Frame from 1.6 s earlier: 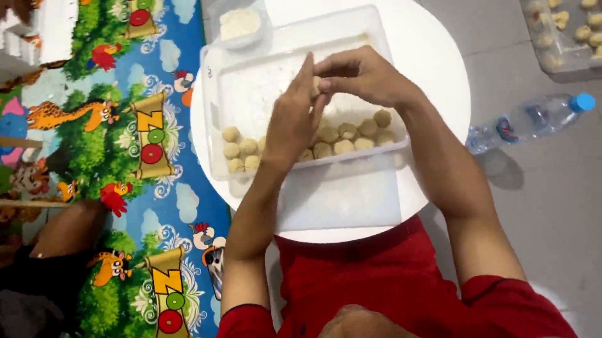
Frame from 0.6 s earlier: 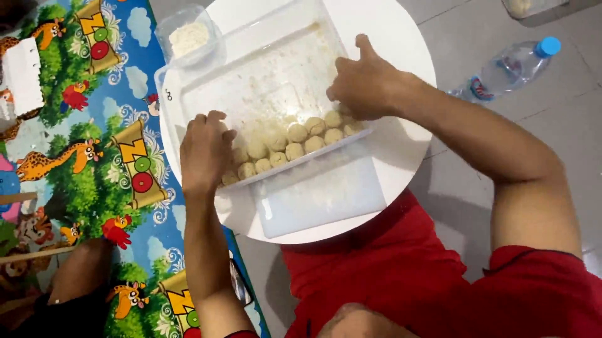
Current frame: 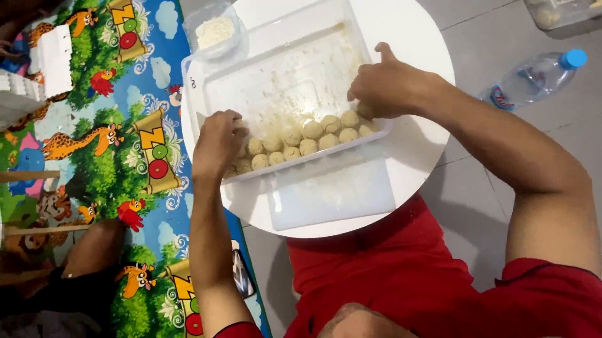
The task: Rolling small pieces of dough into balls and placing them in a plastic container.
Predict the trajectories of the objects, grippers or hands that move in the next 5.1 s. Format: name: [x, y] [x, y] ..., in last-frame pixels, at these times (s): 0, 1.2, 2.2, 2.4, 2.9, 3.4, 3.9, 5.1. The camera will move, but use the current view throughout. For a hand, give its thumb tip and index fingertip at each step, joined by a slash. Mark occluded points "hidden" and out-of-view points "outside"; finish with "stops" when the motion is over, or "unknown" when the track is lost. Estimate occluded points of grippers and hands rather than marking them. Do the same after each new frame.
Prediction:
pale yellow dough ball: [238, 125] hidden [224, 143] stops
pale yellow dough ball: hidden hidden hidden hidden [290, 91] [292, 92] hidden [272, 85]
left hand: [241, 129]/[239, 120] [232, 121]/[228, 107] [240, 69]/[274, 59] [267, 65]/[291, 78] [235, 92]/[242, 132] [243, 128]/[238, 121] [257, 71]/[274, 67] [284, 84]/[279, 70]
right hand: [373, 101]/[378, 112] [252, 119]/[248, 125] [277, 69]/[268, 76] [287, 96]/[274, 80] [279, 105]/[271, 89] [280, 108]/[277, 92] [277, 100]/[271, 91] [289, 94]/[277, 75]

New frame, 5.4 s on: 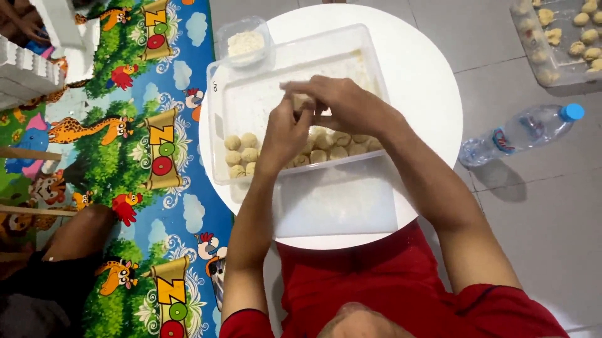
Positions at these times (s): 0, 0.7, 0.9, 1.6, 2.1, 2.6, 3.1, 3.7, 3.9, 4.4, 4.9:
pale yellow dough ball: [301, 101] [293, 103] [296, 105] [306, 110] hidden hidden hidden hidden hidden [332, 121] [311, 118]
left hand: [311, 104]/[311, 102] [295, 98]/[302, 104] [310, 109]/[310, 102] [309, 107]/[294, 72] [318, 111]/[326, 95] [316, 112]/[324, 119] [342, 112]/[347, 123] [319, 117]/[321, 108] [332, 119]/[331, 114] [329, 120]/[329, 110] [320, 109]/[313, 121]
right hand: [307, 118]/[286, 92] [302, 123]/[293, 86] [306, 115]/[296, 99] [306, 117]/[322, 103] [308, 136]/[336, 126] [320, 124]/[330, 115] [345, 123]/[351, 112] [318, 138]/[322, 120] [328, 129]/[335, 126] [328, 139]/[337, 113] [341, 172]/[345, 167]

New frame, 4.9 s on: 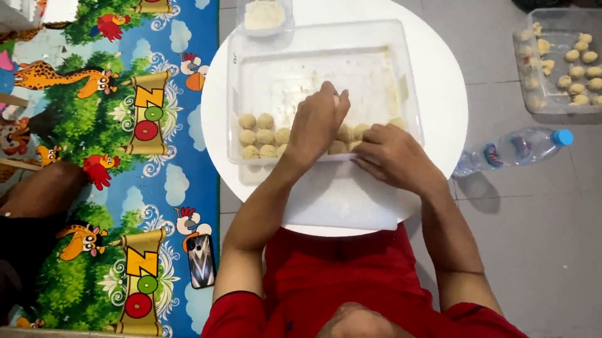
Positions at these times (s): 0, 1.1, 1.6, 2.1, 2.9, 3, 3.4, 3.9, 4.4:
large clear rectangular plastic container: [325, 94] [347, 99] stops
left hand: [348, 93]/[335, 105] [359, 112]/[364, 73] [357, 112]/[345, 115] [356, 110]/[350, 115] [337, 76]/[350, 79] [337, 77]/[351, 82] [336, 75]/[352, 80] [337, 74]/[359, 91] [339, 74]/[365, 97]
right hand: [354, 160]/[359, 156] [352, 114]/[363, 117] [356, 108]/[360, 110] [356, 100]/[345, 92] [370, 73]/[369, 111] [365, 73]/[363, 104] [375, 79]/[365, 69] [365, 74]/[368, 93] [383, 71]/[378, 107]

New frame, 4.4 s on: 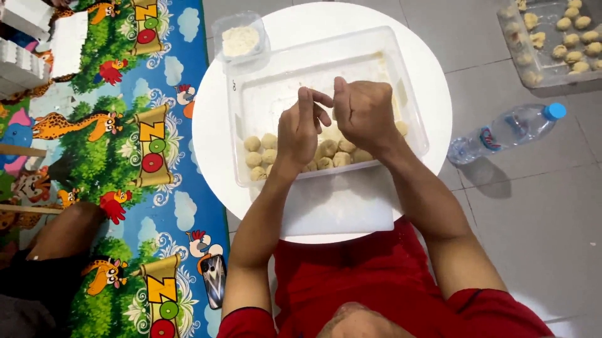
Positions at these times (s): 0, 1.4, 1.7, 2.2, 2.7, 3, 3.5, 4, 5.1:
pale yellow dough ball: hidden [303, 111] [297, 104] [288, 93] [300, 95] hidden hidden hidden hidden
left hand: [298, 90]/[333, 106] [290, 84]/[312, 106] [282, 89]/[306, 123] [299, 81]/[298, 64] [279, 86]/[310, 92] [282, 96]/[356, 105] [276, 86]/[332, 102] [266, 91]/[318, 87] [258, 96]/[310, 85]
right hand: [339, 81]/[345, 114] [327, 90]/[316, 84] [331, 97]/[321, 97] [328, 91]/[330, 106] [311, 120]/[301, 74] [307, 125]/[316, 87] [321, 96]/[339, 126] [342, 93]/[347, 130] [351, 94]/[349, 136]

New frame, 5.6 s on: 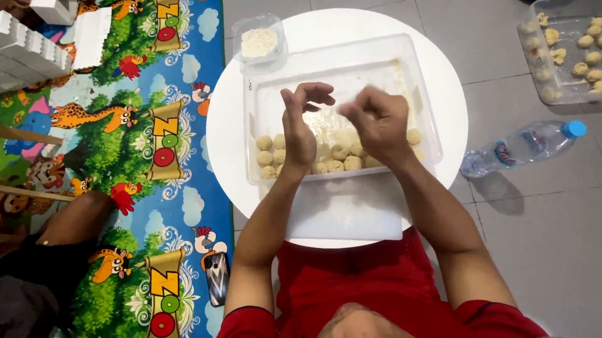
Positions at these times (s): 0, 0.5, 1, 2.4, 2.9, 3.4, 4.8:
pale yellow dough ball: hidden hidden hidden hidden [310, 108] [325, 112] [323, 115]
left hand: [279, 95]/[330, 91] [286, 94]/[333, 91] [315, 89]/[341, 99] [307, 90]/[329, 126] [317, 100]/[329, 101] [337, 113]/[327, 77] [337, 112]/[336, 122]
right hand: [339, 105]/[352, 117] [343, 92]/[333, 107] [332, 111]/[319, 94] [350, 109]/[325, 84] [350, 104]/[339, 99] [324, 115]/[320, 100] [330, 114]/[319, 108]

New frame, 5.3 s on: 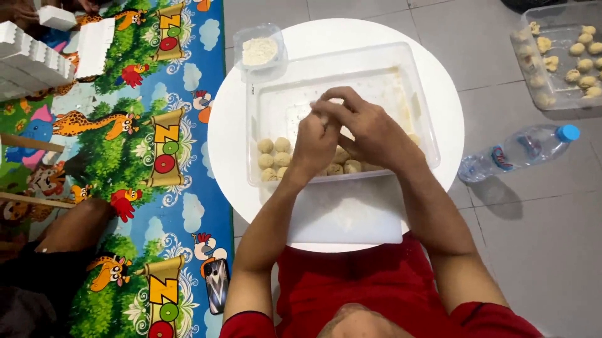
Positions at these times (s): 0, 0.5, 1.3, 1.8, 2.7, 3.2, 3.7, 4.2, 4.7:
pale yellow dough ball: [325, 119] hidden hidden hidden hidden [337, 92] [298, 110] hidden hidden
left hand: [340, 111]/[347, 119] [329, 107]/[355, 104] [285, 96]/[329, 117] [278, 99]/[318, 103] [294, 93]/[323, 72] [350, 91]/[333, 58] [340, 99]/[304, 101] [313, 89]/[343, 73] [298, 82]/[359, 100]
right hand: [331, 130]/[315, 107] [329, 114]/[323, 89] [331, 93]/[345, 114] [346, 70]/[349, 124] [340, 64]/[332, 95] [377, 55]/[336, 41] [383, 63]/[347, 42] [322, 134]/[300, 83] [447, 89]/[397, 111]

